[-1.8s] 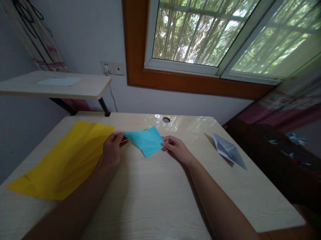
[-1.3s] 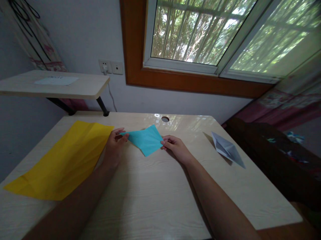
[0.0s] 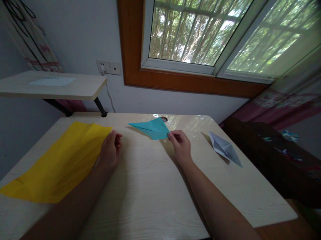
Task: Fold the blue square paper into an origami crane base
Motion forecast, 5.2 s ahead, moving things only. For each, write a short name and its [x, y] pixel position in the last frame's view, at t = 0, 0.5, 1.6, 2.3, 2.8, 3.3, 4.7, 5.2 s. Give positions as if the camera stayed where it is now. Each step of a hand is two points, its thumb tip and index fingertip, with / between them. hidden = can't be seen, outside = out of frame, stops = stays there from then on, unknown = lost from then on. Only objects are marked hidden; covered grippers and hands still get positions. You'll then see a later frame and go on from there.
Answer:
blue origami paper: [153, 129] [136, 145] [137, 149] [137, 151] [138, 152] [138, 153] [145, 150] [147, 152]
left hand: [116, 131]/[121, 137] [130, 136]/[124, 128] [130, 138]/[124, 128] [131, 139]/[125, 129] [130, 139]/[125, 129] [131, 139]/[126, 129] [136, 153]/[142, 145] [142, 152]/[144, 145]
right hand: [170, 134]/[169, 135] [148, 161]/[145, 159] [155, 152]/[149, 142] [156, 153]/[149, 144] [154, 155]/[148, 145] [152, 155]/[148, 144] [155, 150]/[150, 146] [154, 146]/[152, 147]

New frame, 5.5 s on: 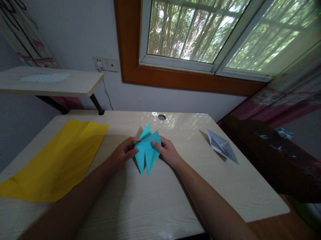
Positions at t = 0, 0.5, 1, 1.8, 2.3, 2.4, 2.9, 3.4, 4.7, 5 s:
blue origami paper: [147, 149] [148, 150] [148, 151] [145, 149] [145, 146] [142, 147] [141, 145] [138, 148] [142, 144] [142, 143]
left hand: [138, 149]/[141, 142] [140, 151]/[142, 143] [141, 152]/[140, 144] [140, 148]/[140, 141] [140, 151]/[139, 138] [142, 151]/[138, 139] [139, 147]/[139, 137] [133, 145]/[137, 138] [136, 142]/[134, 134] [134, 139]/[133, 132]
right hand: [153, 143]/[151, 144] [153, 143]/[150, 144] [152, 145]/[151, 148] [159, 141]/[149, 144] [155, 141]/[148, 142] [152, 145]/[147, 142] [149, 150]/[146, 142] [150, 148]/[144, 144] [152, 144]/[151, 136] [153, 143]/[151, 136]

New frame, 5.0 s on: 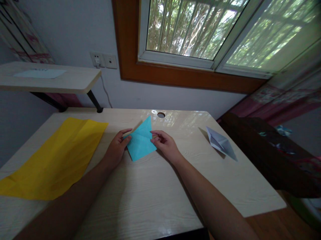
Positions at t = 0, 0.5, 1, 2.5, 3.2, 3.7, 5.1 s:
blue origami paper: [141, 141] [140, 139] [140, 141] [145, 136] [142, 138] [146, 136] [142, 137]
left hand: [133, 136]/[132, 130] [135, 139]/[130, 128] [135, 140]/[129, 127] [143, 150]/[140, 137] [143, 149]/[144, 149] [145, 156]/[144, 157] [145, 150]/[144, 152]
right hand: [152, 140]/[151, 133] [154, 140]/[150, 137] [151, 147]/[145, 147] [154, 137]/[158, 135] [145, 146]/[149, 136] [155, 135]/[157, 131] [147, 143]/[152, 130]

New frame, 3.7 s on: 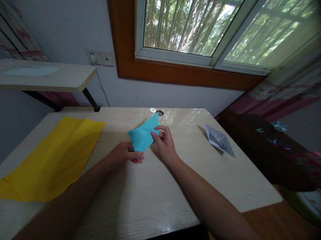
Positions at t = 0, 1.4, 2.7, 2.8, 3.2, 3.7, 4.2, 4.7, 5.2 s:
blue origami paper: [144, 135] [140, 135] [144, 133] [145, 133] [145, 132] [139, 143] stops
left hand: [144, 154]/[142, 156] [143, 149]/[143, 150] [144, 150]/[144, 146] [144, 150]/[144, 146] [144, 151]/[144, 146] [137, 142]/[134, 130] stops
right hand: [153, 133]/[155, 130] [146, 141]/[150, 129] [151, 135]/[150, 138] [152, 134]/[152, 137] [154, 132]/[153, 133] [149, 139]/[149, 128] [146, 142]/[149, 127] [147, 144]/[150, 130] [148, 148]/[152, 133]

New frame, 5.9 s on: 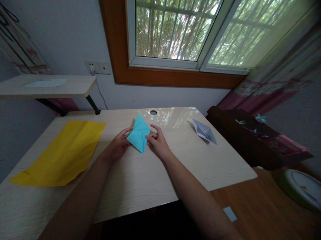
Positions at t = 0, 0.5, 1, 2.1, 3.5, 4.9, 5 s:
blue origami paper: [139, 133] [140, 135] [140, 135] [140, 137] [138, 134] [134, 133] [133, 131]
left hand: [134, 141]/[135, 128] [135, 141]/[132, 124] [136, 145]/[138, 139] [138, 146]/[137, 144] [136, 136]/[132, 129] [136, 136]/[128, 125] [135, 134]/[126, 124]
right hand: [147, 136]/[150, 126] [147, 136]/[150, 128] [148, 136]/[146, 133] [147, 137]/[145, 136] [138, 146]/[142, 139] [138, 148]/[139, 140] [137, 151]/[137, 143]

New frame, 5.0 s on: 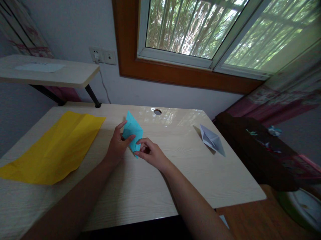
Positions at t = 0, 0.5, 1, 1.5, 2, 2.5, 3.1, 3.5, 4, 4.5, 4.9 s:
blue origami paper: [133, 132] [132, 131] [132, 132] [131, 131] [127, 131] [124, 131] [130, 135] [124, 132] [124, 132] [127, 133] [128, 134]
left hand: [135, 136]/[126, 122] [131, 132]/[120, 120] [123, 126]/[127, 122] [138, 138]/[139, 136] [133, 132]/[134, 133] [130, 131]/[128, 132] [136, 136]/[134, 136] [129, 132]/[127, 132] [130, 131]/[128, 133] [118, 124]/[117, 125] [110, 122]/[111, 121]
right hand: [136, 154]/[137, 145] [137, 154]/[136, 155] [137, 154]/[136, 154] [138, 155]/[136, 155] [137, 154]/[137, 154] [144, 143]/[145, 138] [141, 144]/[143, 150] [143, 141]/[142, 145] [141, 143]/[141, 145] [143, 142]/[144, 146] [144, 143]/[145, 146]

